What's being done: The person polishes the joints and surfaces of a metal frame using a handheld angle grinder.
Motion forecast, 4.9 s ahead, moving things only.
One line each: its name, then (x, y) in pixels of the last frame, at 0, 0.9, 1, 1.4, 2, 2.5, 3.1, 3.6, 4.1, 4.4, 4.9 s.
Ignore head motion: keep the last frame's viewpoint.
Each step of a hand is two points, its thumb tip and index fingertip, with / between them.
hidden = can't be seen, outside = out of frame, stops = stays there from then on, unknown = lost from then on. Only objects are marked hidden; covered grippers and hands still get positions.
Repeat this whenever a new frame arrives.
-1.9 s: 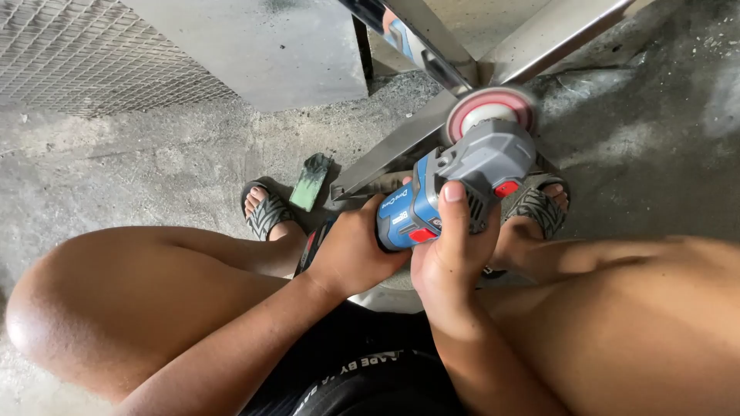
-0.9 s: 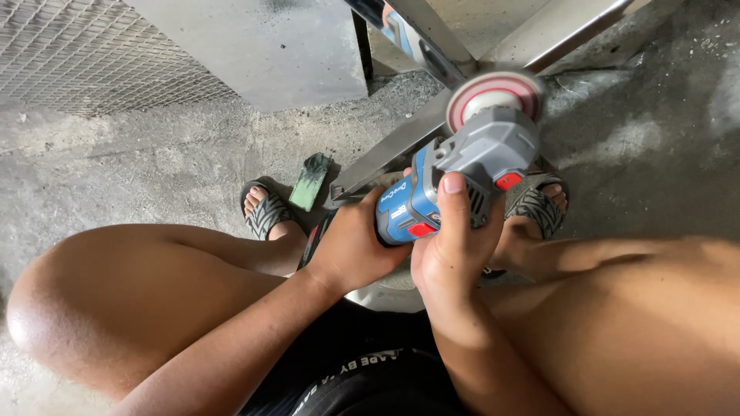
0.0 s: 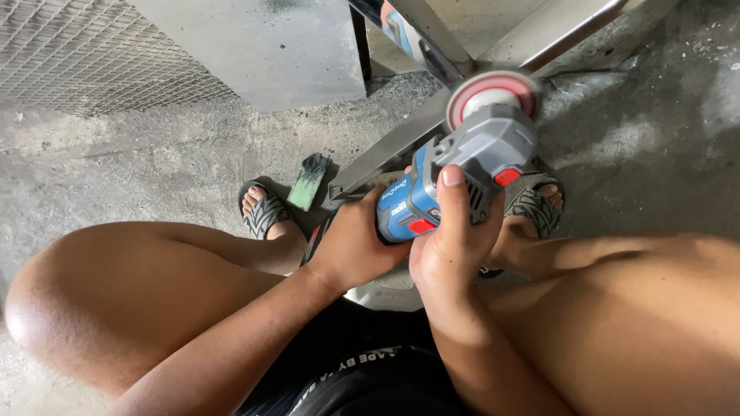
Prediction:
blue and gray cordless angle grinder: (442, 176) (435, 166) (439, 169) (445, 174) (431, 163) (446, 165) (424, 161) (435, 167) (430, 164) (432, 159) (440, 166)
left hand: (421, 242)/(398, 194) (418, 236)/(390, 183) (422, 239)/(393, 185) (424, 244)/(398, 195) (412, 237)/(384, 181) (426, 237)/(399, 184) (415, 231)/(387, 178) (417, 230)/(396, 179) (417, 231)/(394, 180) (417, 230)/(393, 177) (420, 237)/(398, 185)
right hand: (446, 160)/(478, 144) (440, 172)/(461, 136) (438, 154)/(473, 135) (451, 155)/(480, 141) (434, 168)/(458, 131) (457, 149)/(482, 137) (429, 170)/(462, 127) (438, 172)/(469, 136) (415, 155)/(466, 136) (435, 167)/(468, 129) (432, 151)/(474, 137)

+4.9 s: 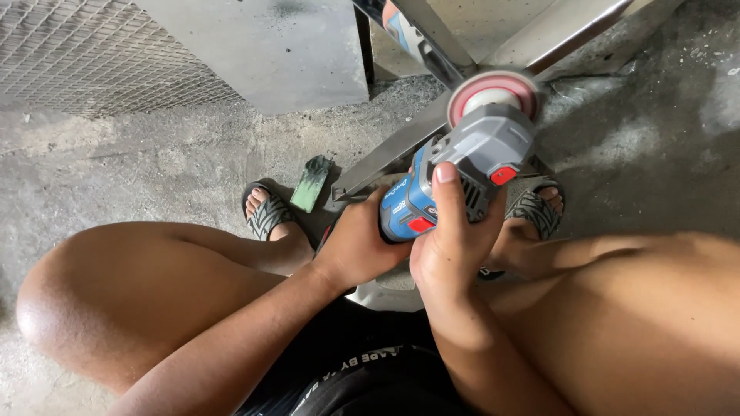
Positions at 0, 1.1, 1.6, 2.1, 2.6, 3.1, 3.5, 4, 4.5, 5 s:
blue and gray cordless angle grinder: (443, 173) (448, 190) (443, 187) (438, 178) (446, 177) (442, 175) (442, 174) (443, 173) (436, 169) (454, 184)
left hand: (422, 243)/(400, 191) (404, 248)/(400, 190) (408, 250)/(397, 198) (404, 245)/(390, 205) (412, 245)/(397, 193) (405, 238)/(393, 191) (405, 238)/(391, 192) (405, 236)/(391, 194) (403, 233)/(388, 193) (412, 246)/(401, 196)
right hand: (434, 160)/(477, 145) (394, 190)/(423, 176) (395, 183)/(429, 171) (385, 183)/(430, 164) (396, 179)/(434, 165) (389, 177)/(428, 159) (387, 175)/(424, 159) (387, 174)/(427, 158) (377, 175)/(420, 154) (398, 185)/(441, 168)

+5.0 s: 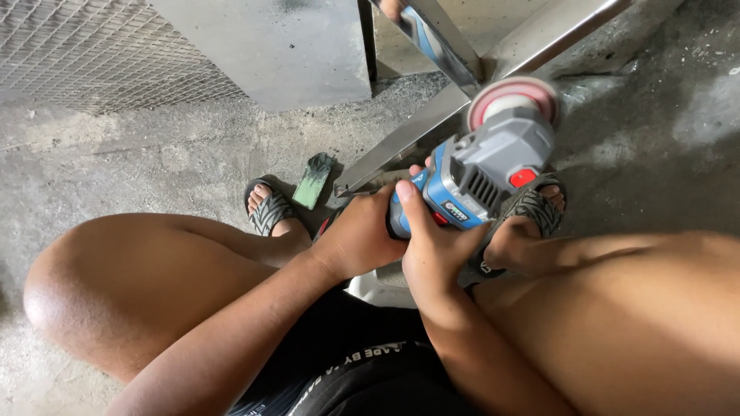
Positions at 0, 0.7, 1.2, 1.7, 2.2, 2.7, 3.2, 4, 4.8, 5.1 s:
blue and gray cordless angle grinder: (458, 179) (452, 175) (450, 171) (457, 171) (448, 170) (456, 182) (472, 187) (461, 141) (449, 155) (446, 154)
left hand: (414, 241)/(404, 192) (416, 246)/(401, 190) (420, 244)/(401, 187) (421, 244)/(404, 191) (418, 238)/(402, 184) (416, 246)/(405, 190) (422, 251)/(408, 197) (415, 214)/(394, 157) (405, 225)/(391, 163) (401, 223)/(386, 166)
right hand: (402, 179)/(446, 162) (471, 181)/(478, 152) (465, 188)/(464, 150) (481, 177)/(489, 152) (459, 184)/(485, 144) (426, 183)/(468, 163) (466, 167)/(483, 156) (409, 152)/(525, 128) (407, 166)/(543, 136) (404, 164)/(541, 134)

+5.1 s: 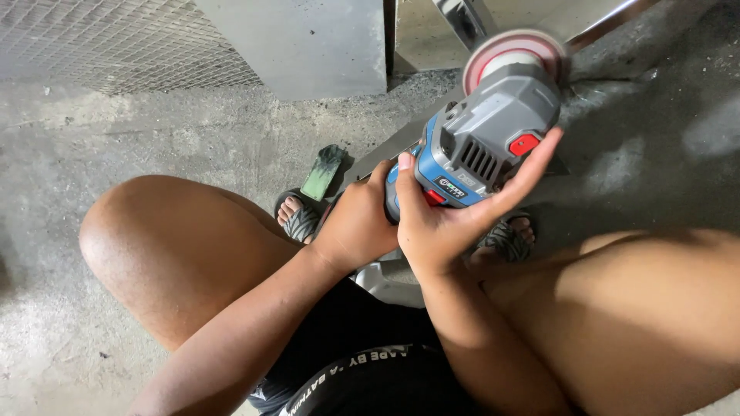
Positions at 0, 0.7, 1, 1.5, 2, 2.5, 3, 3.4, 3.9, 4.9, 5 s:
right hand: (412, 161)/(546, 138) (421, 161)/(558, 136) (413, 157)/(558, 131) stops

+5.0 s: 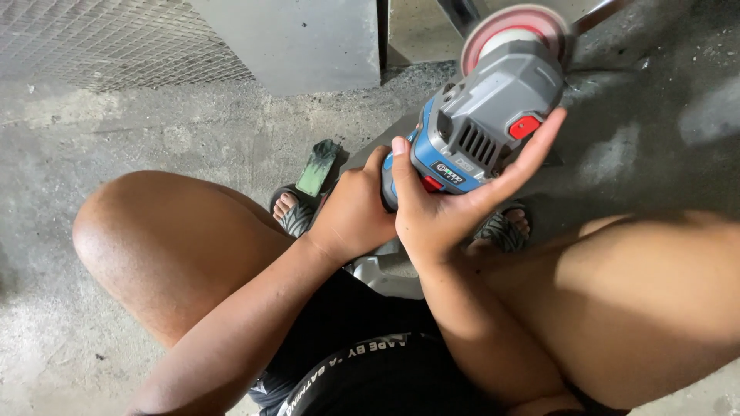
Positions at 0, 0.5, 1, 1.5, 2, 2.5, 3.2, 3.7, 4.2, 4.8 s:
right hand: (404, 144)/(550, 119) (404, 141)/(561, 109) (412, 146)/(555, 124) (408, 146)/(555, 121) (402, 141)/(555, 106) (391, 137)/(544, 104) (391, 135)/(548, 102) (405, 140)/(559, 110) (394, 134)/(555, 96) (409, 137)/(565, 106)

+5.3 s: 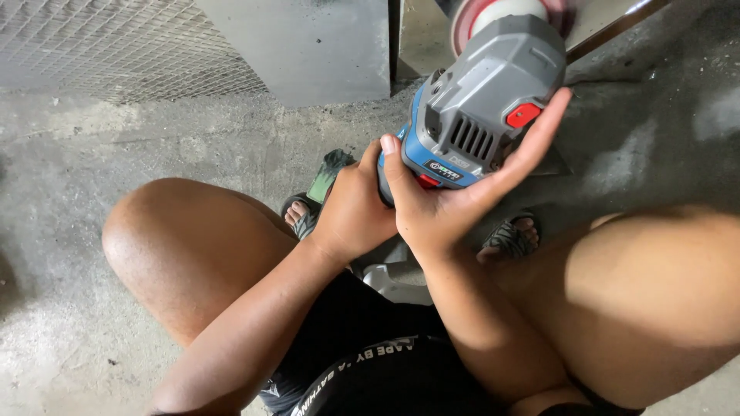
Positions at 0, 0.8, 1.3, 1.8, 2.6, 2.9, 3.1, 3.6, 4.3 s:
blue and gray cordless angle grinder: (447, 131) (445, 131) (461, 147) (478, 159) (470, 164) (469, 161) (465, 156) (472, 156) (466, 149)
left hand: (407, 200)/(395, 146) (409, 199)/(394, 148) (417, 218)/(401, 169) (429, 225)/(418, 174) (425, 227)/(413, 174) (422, 227)/(411, 174) (420, 225)/(408, 168) (426, 225)/(412, 171) (422, 220)/(410, 170)
right hand: (393, 140)/(552, 105) (394, 140)/(550, 106) (417, 155)/(561, 128) (448, 176)/(566, 147) (448, 167)/(569, 142) (448, 164)/(568, 140) (443, 164)/(566, 138) (454, 160)/(572, 137) (445, 158)/(572, 128)

